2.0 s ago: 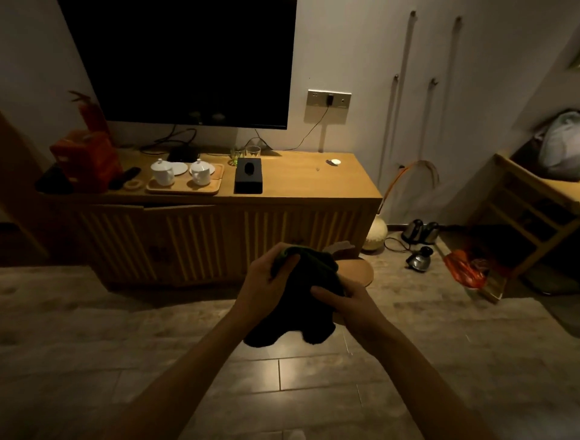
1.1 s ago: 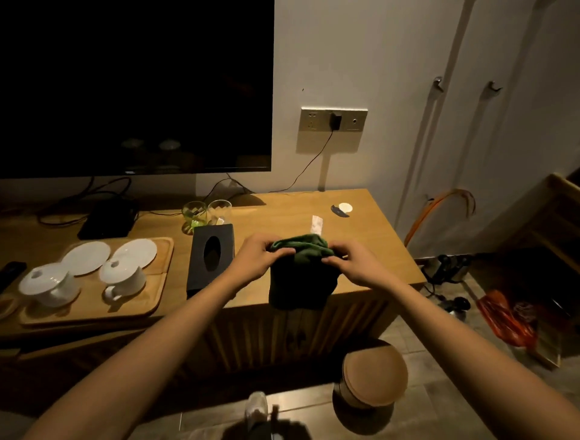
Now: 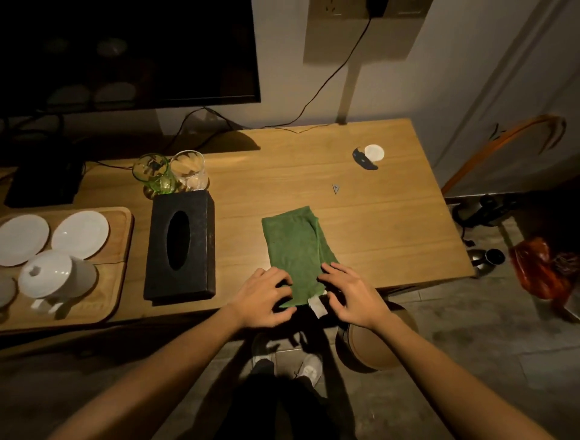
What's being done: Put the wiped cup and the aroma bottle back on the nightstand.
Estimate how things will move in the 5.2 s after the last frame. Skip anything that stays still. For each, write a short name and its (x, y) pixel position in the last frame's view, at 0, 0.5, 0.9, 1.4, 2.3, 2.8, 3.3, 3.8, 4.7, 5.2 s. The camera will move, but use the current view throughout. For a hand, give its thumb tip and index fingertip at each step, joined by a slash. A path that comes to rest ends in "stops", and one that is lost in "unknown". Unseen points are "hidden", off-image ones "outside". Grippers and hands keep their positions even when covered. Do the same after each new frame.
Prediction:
left hand: (296, 308)/(288, 295) (405, 314)/(433, 280) outside unknown
right hand: (330, 294)/(320, 275) (499, 354)/(539, 329) outside unknown

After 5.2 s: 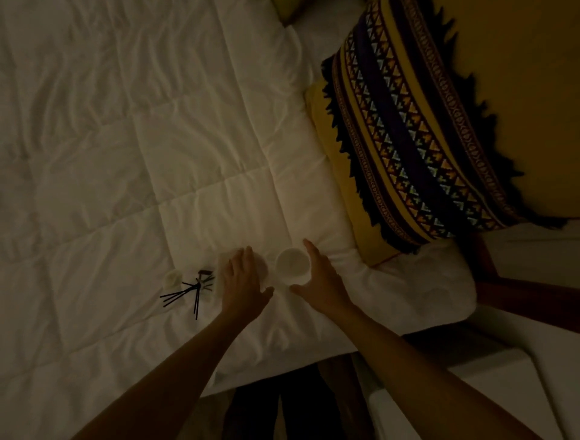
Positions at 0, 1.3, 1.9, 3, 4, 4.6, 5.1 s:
white cup: (256, 269) (406, 340) (525, 413) (549, 413) stops
white cup: (293, 265) (453, 396) outside outside stops
aroma bottle with black reeds and white flower: (195, 284) (195, 284) (195, 284) (195, 284) (195, 284) (194, 283) (248, 298)
small translucent white piece: hidden hidden hidden hidden (207, 285) (219, 283) (315, 316)
left hand: (276, 286)/(245, 248) (381, 355)/(428, 320) (500, 416)/(557, 408) (479, 387)/(533, 353) (108, 268)/(100, 238) (200, 294)/(203, 271) (250, 313)/(260, 282)
right hand: (287, 285)/(306, 239) (436, 391)/(460, 374) outside outside (231, 279)/(211, 250) (230, 282)/(222, 275) (326, 318)/(323, 303)

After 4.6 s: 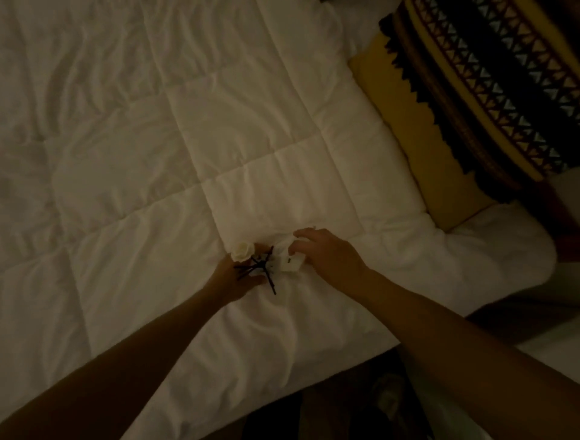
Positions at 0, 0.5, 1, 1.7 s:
aroma bottle with black reeds and white flower: (256, 263) (366, 269) outside outside
small translucent white piece: (291, 257) (427, 272) outside outside
left hand: (262, 276)/(262, 251) (345, 280)/(348, 245) outside outside
right hand: (302, 256)/(290, 250) (436, 275)/(427, 260) outside outside

